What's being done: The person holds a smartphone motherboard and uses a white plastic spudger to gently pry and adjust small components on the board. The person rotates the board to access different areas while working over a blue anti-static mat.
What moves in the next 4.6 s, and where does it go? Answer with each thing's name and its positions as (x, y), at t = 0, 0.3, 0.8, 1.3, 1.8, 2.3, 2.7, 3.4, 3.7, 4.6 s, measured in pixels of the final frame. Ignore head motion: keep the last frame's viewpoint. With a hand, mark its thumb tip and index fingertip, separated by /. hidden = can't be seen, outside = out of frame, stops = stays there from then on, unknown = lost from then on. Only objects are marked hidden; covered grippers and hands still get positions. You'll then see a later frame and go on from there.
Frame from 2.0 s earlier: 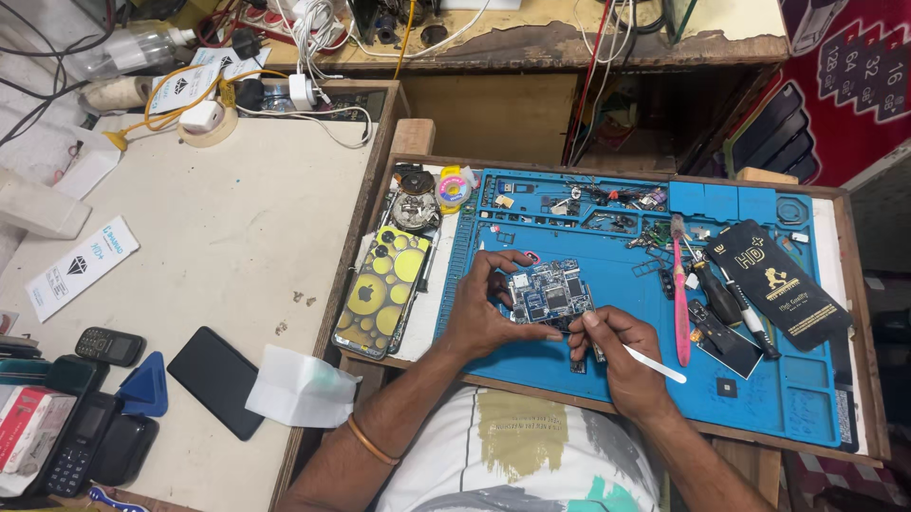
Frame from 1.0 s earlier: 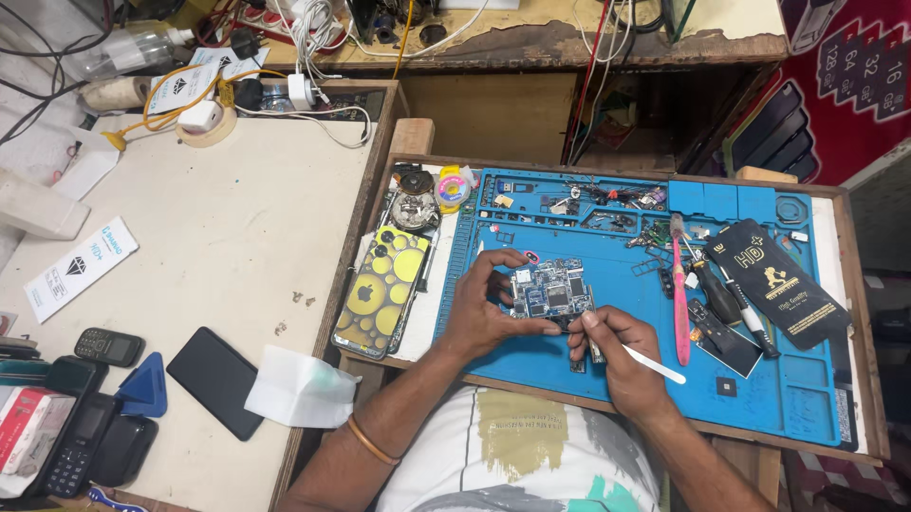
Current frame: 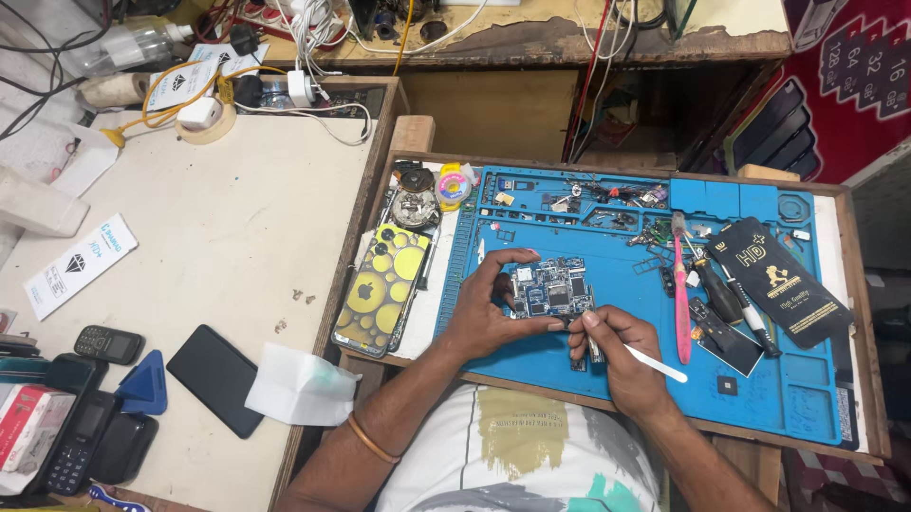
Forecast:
blue smartphone motherboard: (549, 289) (549, 289) (549, 292) (552, 296) (550, 299) (555, 297) (558, 297) (556, 297) (563, 298) (572, 295)
left hand: (553, 329)/(529, 259) (553, 328)/(528, 261) (552, 329)/(533, 262) (550, 334)/(535, 265) (550, 334)/(534, 267) (550, 335)/(536, 265) (549, 333)/(535, 263) (551, 333)/(546, 271) (552, 319)/(549, 292) (554, 354)/(547, 282)
right hand: (590, 319)/(572, 332) (589, 319)/(571, 332) (585, 322)/(569, 336) (585, 323)/(567, 339) (584, 323)/(566, 340) (586, 323)/(568, 339) (589, 321)/(571, 337) (585, 324)/(569, 339) (588, 324)/(579, 338) (597, 313)/(594, 332)

